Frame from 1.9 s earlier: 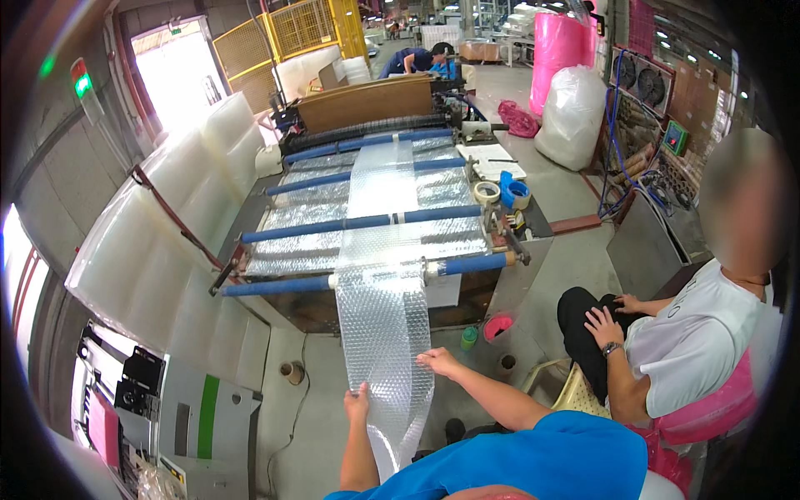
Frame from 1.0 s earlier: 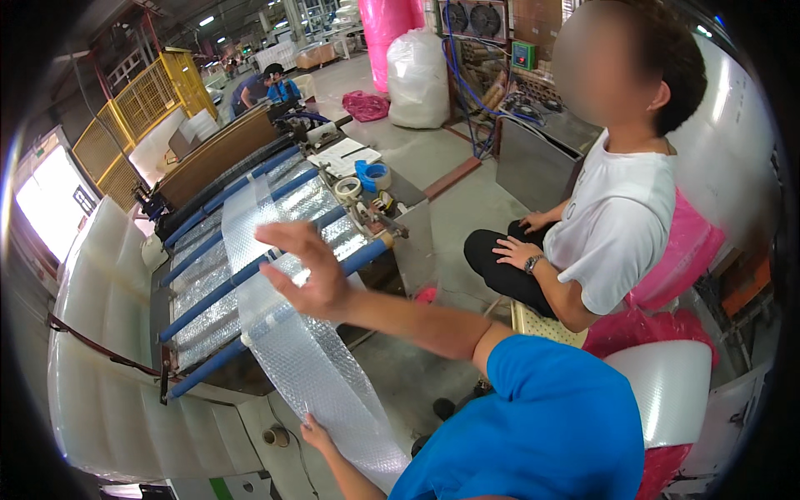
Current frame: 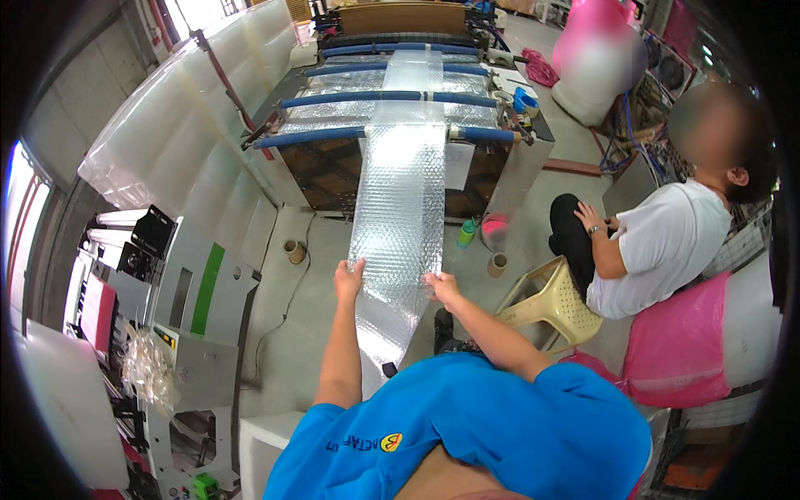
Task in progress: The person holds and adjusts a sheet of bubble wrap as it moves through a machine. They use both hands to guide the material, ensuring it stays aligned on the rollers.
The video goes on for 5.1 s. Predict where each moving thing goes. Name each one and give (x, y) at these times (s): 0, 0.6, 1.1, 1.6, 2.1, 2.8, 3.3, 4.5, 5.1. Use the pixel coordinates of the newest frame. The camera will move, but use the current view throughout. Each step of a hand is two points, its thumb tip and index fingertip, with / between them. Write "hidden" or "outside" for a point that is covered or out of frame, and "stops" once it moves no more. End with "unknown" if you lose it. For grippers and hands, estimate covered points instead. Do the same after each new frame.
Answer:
clear bubble wrap strip: (401, 200) (405, 197) (405, 185) (404, 177) (402, 188) (397, 193) (404, 195) (403, 167) (404, 197)
left hand: (361, 261)/(352, 266) (374, 285)/(364, 286) (382, 227)/(366, 232) (386, 221)/(365, 219) (375, 256)/(355, 257) (344, 246)/(341, 256) (363, 263)/(359, 272) (381, 204)/(368, 209) (384, 262)/(362, 264)
right hand: (427, 275)/(425, 277) (429, 295)/(427, 299) (432, 230)/(428, 235) (430, 221)/(426, 222) (426, 249)/(422, 256) (426, 241)/(422, 250) (431, 262)/(430, 271) (433, 188)/(428, 193) (421, 273)/(419, 277)

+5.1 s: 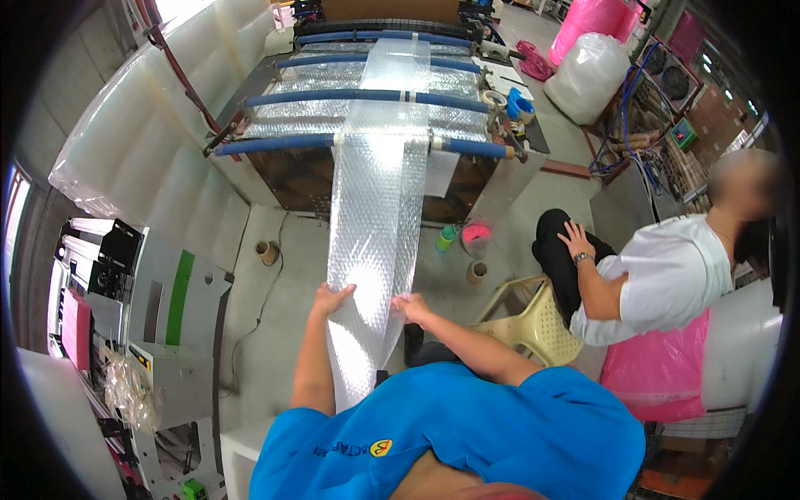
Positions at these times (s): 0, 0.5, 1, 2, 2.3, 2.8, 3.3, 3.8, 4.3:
clear bubble wrap strip: (378, 215) (365, 240) (373, 224) (380, 185) (380, 177) (365, 204) (370, 220) (372, 238) (369, 212)
left hand: (354, 288)/(332, 286) (309, 294)/(297, 296) (334, 304)/(325, 303) (345, 236)/(341, 241) (345, 213)/(339, 219) (347, 283)/(324, 280) (329, 302)/(314, 309) (330, 310)/(317, 315) (348, 325)/(326, 325)
right hand: (395, 300)/(392, 302) (402, 295)/(395, 303) (405, 299)/(403, 305) (412, 234)/(409, 240) (413, 214)/(409, 218) (383, 293)/(381, 295) (397, 304)/(391, 309) (403, 309)/(399, 314) (396, 321)/(399, 320)

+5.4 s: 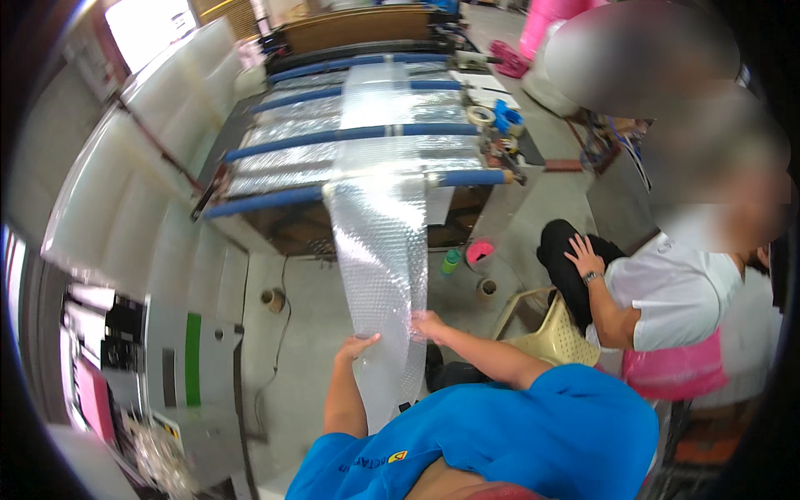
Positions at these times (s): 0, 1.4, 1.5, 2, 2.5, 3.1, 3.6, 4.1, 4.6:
clear bubble wrap strip: (381, 244) (380, 277) (381, 275) (382, 261) (378, 233) (377, 242) (372, 266) (376, 291) (379, 290)
left hand: (380, 338)/(364, 340) (363, 360)/(345, 359) (365, 358)/(347, 360) (373, 360)/(355, 363) (365, 289)/(350, 296) (369, 314)/(361, 318) (368, 357)/(358, 356) (360, 360)/(340, 358) (356, 362)/(339, 363)
right hand: (408, 322)/(406, 319) (419, 347)/(419, 348) (420, 346)/(422, 347) (423, 352)/(424, 357) (418, 283)/(418, 286) (416, 296)/(419, 286) (381, 356)/(354, 370) (430, 330)/(430, 334) (427, 343)/(424, 352)

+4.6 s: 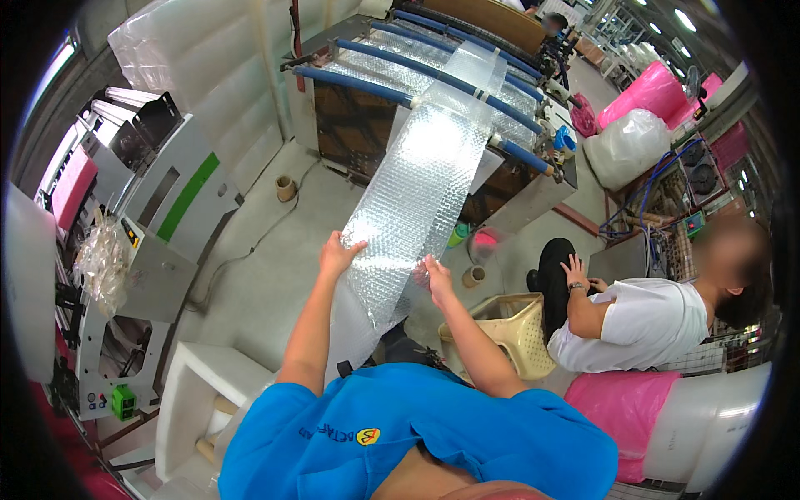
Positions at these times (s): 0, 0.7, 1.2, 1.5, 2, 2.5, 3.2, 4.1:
clear bubble wrap strip: (416, 190) (425, 170) (432, 153) (425, 168) (424, 184) (412, 189) (406, 175) (417, 146)
left hand: (361, 242)/(343, 239) (384, 221)/(368, 221) (401, 175)/(385, 177) (373, 207)/(371, 229) (384, 253)/(367, 253) (352, 253)/(336, 243) (333, 254)/(326, 258) (373, 174)/(363, 184)
right hand: (430, 256)/(421, 265) (432, 233)/(428, 239) (436, 208)/(447, 205) (377, 241)/(365, 244) (366, 285)/(349, 289) (418, 259)/(413, 264) (403, 271)/(401, 279) (435, 192)/(431, 198)

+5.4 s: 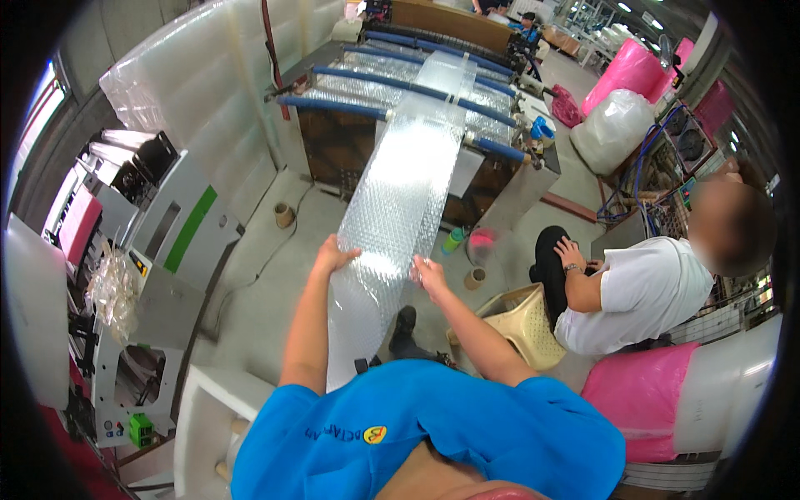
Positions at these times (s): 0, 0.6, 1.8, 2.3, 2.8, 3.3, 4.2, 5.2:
clear bubble wrap strip: (399, 196) (408, 190) (416, 160) (414, 185) (401, 194) (398, 198) (409, 179) (409, 170)
left hand: (357, 252)/(338, 239) (353, 262)/(339, 257) (383, 185)/(365, 187) (376, 234)/(354, 236) (364, 256)/(349, 255) (341, 246)/(333, 251) (357, 240)/(344, 244) (369, 246)/(357, 257)
right hand: (415, 256)/(413, 266) (410, 271)/(411, 278) (439, 191)/(434, 197) (416, 258)/(415, 262) (410, 271)/(411, 278) (414, 264)/(413, 273) (416, 249)/(416, 253) (381, 240)/(371, 251)

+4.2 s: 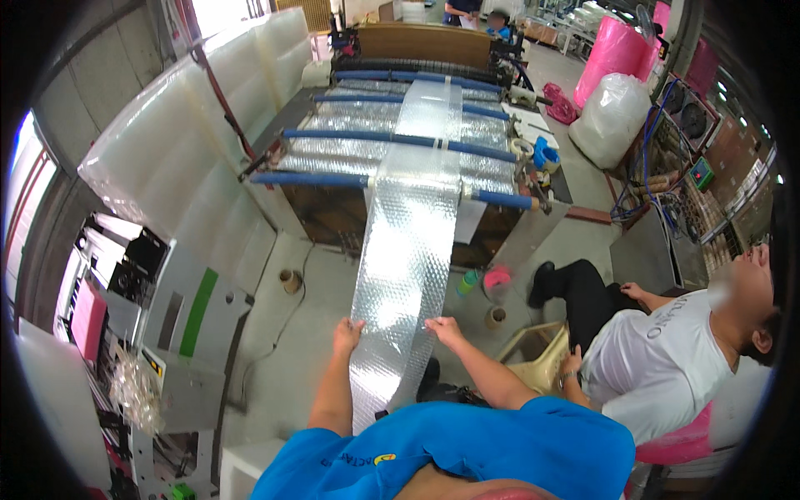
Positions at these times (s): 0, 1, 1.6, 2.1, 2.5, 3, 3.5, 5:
clear bubble wrap strip: (409, 247) (407, 236) (403, 272) (400, 275) (401, 260) (409, 242) (414, 223) (409, 261)
left hand: (364, 323)/(351, 327) (377, 327)/(367, 335) (358, 342)/(346, 338) (358, 349)/(354, 341) (367, 351)/(355, 349) (380, 311)/(368, 317) (389, 268)/(374, 271) (363, 353)/(361, 347)
right hand: (427, 323)/(428, 325) (388, 322)/(380, 333) (430, 323)/(435, 324) (427, 333)/(421, 342) (422, 343)/(420, 348) (430, 306)/(428, 309) (438, 261)/(434, 262) (377, 359)/(355, 371)

